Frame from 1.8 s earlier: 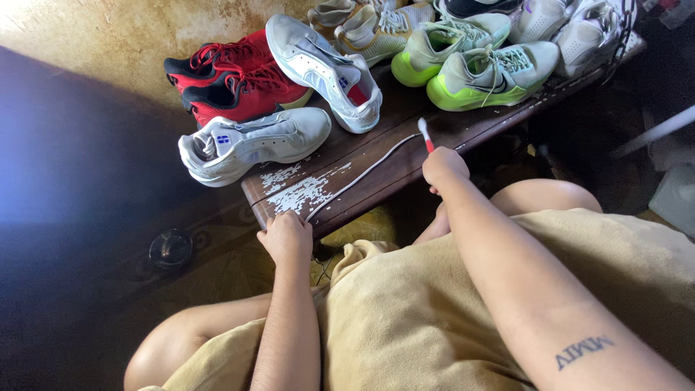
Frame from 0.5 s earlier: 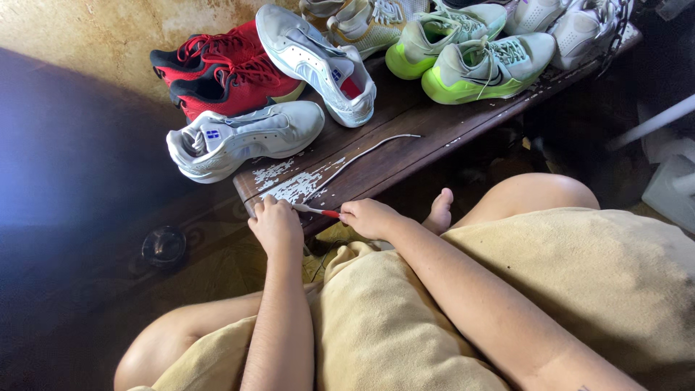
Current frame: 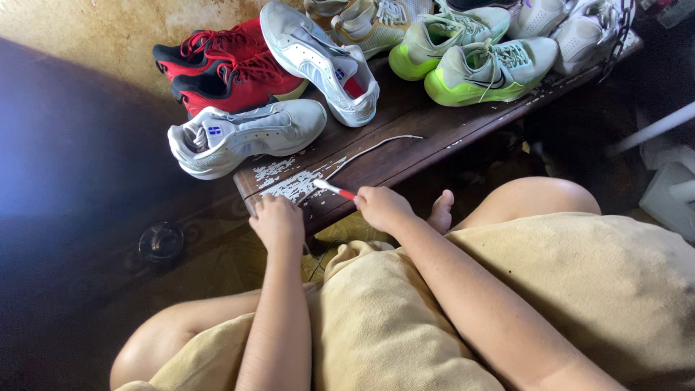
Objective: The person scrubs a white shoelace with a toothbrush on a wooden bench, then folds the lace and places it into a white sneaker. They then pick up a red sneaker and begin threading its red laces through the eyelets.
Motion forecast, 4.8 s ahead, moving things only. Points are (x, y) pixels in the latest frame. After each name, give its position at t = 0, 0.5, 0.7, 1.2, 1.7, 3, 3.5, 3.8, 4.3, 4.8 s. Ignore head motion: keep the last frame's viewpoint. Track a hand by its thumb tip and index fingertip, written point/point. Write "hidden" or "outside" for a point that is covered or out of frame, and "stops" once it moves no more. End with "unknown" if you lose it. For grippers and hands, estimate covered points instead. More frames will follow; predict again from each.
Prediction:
red and white toothbrush: (343, 193) (358, 183) (356, 185) (345, 187) (396, 164) (350, 190) (403, 187) (400, 182) (395, 184) (389, 181)
white shoelace: (326, 179) (329, 180) (327, 186) (313, 181) (330, 185) (326, 194) (295, 198) (316, 188) (368, 189) (349, 177)
left hand: (290, 202)/(284, 206) (321, 210)/(306, 208) (310, 210)/(305, 210) (294, 197)/(297, 194) (315, 218)/(311, 215) (300, 211)/(302, 207) (266, 211)/(258, 213) (282, 206)/(282, 193) (363, 233)/(366, 193) (354, 220)/(341, 184)
right hand: (356, 198)/(361, 204) (368, 189)/(372, 198) (367, 190)/(370, 200) (356, 195)/(361, 202) (399, 173)/(404, 180) (368, 206)/(366, 209) (401, 196)/(400, 202) (398, 194)/(397, 200) (394, 189)/(392, 199) (389, 190)/(388, 199)

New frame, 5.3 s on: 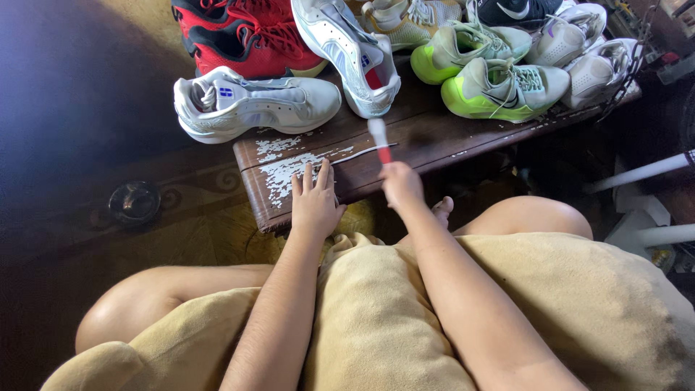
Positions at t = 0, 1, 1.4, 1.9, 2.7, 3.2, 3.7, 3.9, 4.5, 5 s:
red and white toothbrush: (383, 153) (379, 161) (350, 181) (337, 191) (375, 162) (360, 170) (389, 163) (410, 149) (422, 125) (422, 125)
white shoelace: (339, 162) (329, 168) (321, 172) (314, 181) (310, 178) (314, 176) (321, 165) (323, 164) (381, 155) (517, 153)
left hand: (344, 209)/(327, 165) (317, 185)/(317, 183) (309, 178)/(305, 179) (304, 183)/(290, 169) (305, 183)/(273, 149) (306, 183)/(278, 153) (304, 179)/(302, 178) (311, 179)/(302, 171) (373, 170)/(371, 161) (497, 183)/(482, 184)
right hand: (385, 171)/(381, 177) (383, 172)/(382, 184) (357, 186)/(360, 198) (350, 197)/(352, 209) (381, 174)/(383, 182) (370, 185)/(369, 189) (393, 173)/(400, 171) (401, 164)/(419, 146) (394, 154)/(386, 163) (565, 153)/(543, 145)

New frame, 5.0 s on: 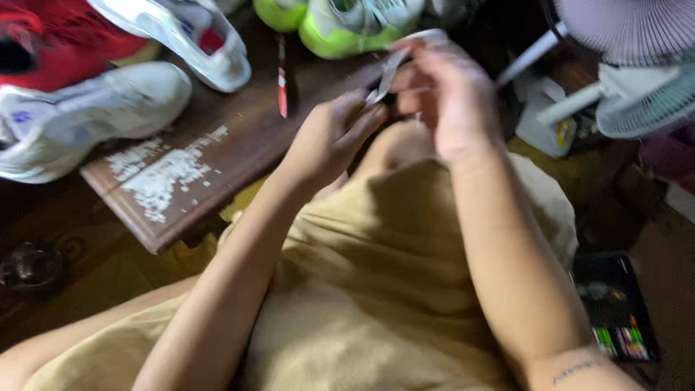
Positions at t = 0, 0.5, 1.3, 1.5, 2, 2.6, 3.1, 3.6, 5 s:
white shoelace: (388, 76) (379, 87) (359, 89) (319, 108) (265, 54) (265, 173) (220, 135) (236, 106) (304, 130)
left hand: (376, 115)/(368, 121) (402, 132)/(399, 120) (334, 120)/(335, 107) (314, 117)/(315, 103) (125, 127)/(128, 125) (251, 176)/(254, 190) (226, 147)/(235, 148) (254, 131)/(250, 131) (201, 132)/(212, 141)
right hand: (433, 60)/(412, 59) (406, 99)/(380, 99) (371, 113)/(383, 57) (331, 144)/(314, 100) (332, 39)/(333, 58) (277, 183)/(283, 176) (243, 139)/(231, 148) (231, 101)/(222, 104) (330, 45)/(317, 53)

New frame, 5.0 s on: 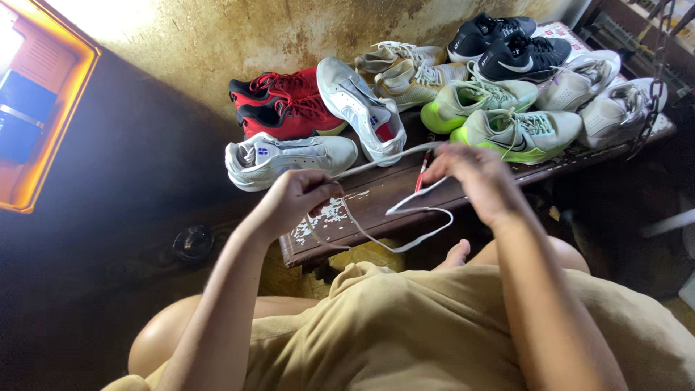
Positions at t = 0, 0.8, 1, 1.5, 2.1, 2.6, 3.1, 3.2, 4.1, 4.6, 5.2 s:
white shoelace: (407, 209) (391, 154) (398, 181) (399, 174) (366, 207) (374, 203) (380, 199) (379, 194) (345, 184) (365, 196) (371, 190)
left hand: (336, 190)/(339, 197) (169, 174)/(183, 173) (203, 194)/(211, 195) (235, 181)/(234, 198) (341, 201)/(352, 196) (334, 212)/(332, 174) (338, 189)/(335, 210) (336, 186)/(334, 208) (232, 137)/(246, 142) (235, 146)/(247, 157) (257, 160)/(257, 163)
right hand: (447, 155)/(435, 157) (589, 132)/(588, 122) (606, 133)/(577, 140) (593, 147)/(604, 137) (363, 219)/(363, 217) (389, 195)/(380, 203) (401, 197)/(393, 205) (398, 196)/(393, 205) (357, 200)/(360, 213) (392, 202)/(395, 223) (413, 185)/(406, 207)

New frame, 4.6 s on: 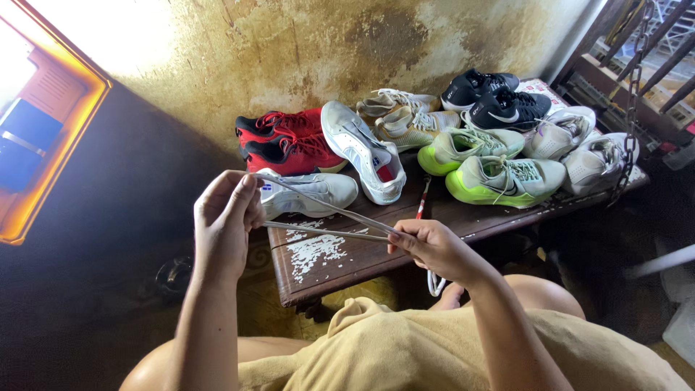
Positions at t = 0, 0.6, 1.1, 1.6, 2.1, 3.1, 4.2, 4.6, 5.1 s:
white shoelace: (369, 228) (372, 222) (378, 222) (350, 233) (374, 236) (362, 218) (367, 231) (370, 233) (370, 225)
left hand: (250, 178)/(260, 189) (265, 191)/(264, 194) (368, 235)/(370, 249) (327, 207)/(346, 209) (371, 234)/(365, 258) (371, 239)/(383, 244) (370, 241)/(366, 240) (371, 237)/(371, 231) (365, 225)/(373, 237)
right hand: (393, 234)/(395, 255) (412, 218)/(405, 239) (396, 215)/(390, 223) (359, 252)/(363, 252) (378, 243)/(390, 246) (361, 261)/(369, 227) (375, 242)/(368, 234) (378, 242)/(365, 241) (383, 231)/(385, 224)

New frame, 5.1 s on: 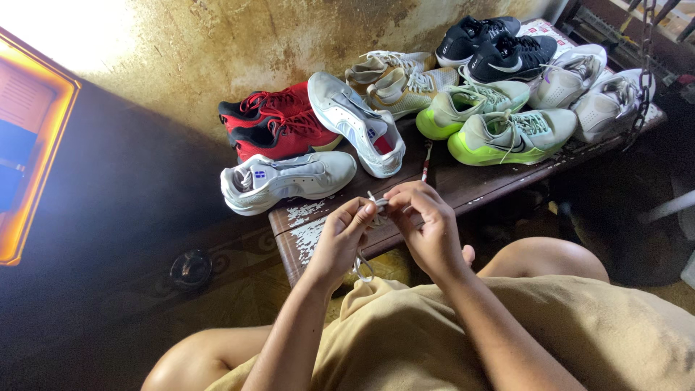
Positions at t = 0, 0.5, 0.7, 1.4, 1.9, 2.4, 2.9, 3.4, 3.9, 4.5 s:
white shoelace: (376, 204) (379, 204) (376, 204) (378, 205) (410, 202) (421, 202) (397, 202) (366, 214) (353, 196) (350, 219)
left hand: (371, 205)/(381, 217) (372, 220)/(377, 203) (360, 215)/(368, 202) (347, 195)/(361, 199) (390, 216)/(394, 224) (378, 223)/(384, 229) (337, 198)/(346, 208) (352, 204)/(363, 207) (363, 223)/(355, 217) (339, 238)/(344, 221)
right hand: (390, 209)/(392, 202) (380, 219)/(386, 209) (387, 215)/(379, 207) (343, 248)/(355, 190) (439, 172)/(413, 185) (470, 159)/(460, 181) (423, 187)/(421, 174) (362, 225)/(359, 211) (369, 179)/(353, 168) (344, 235)/(327, 218)

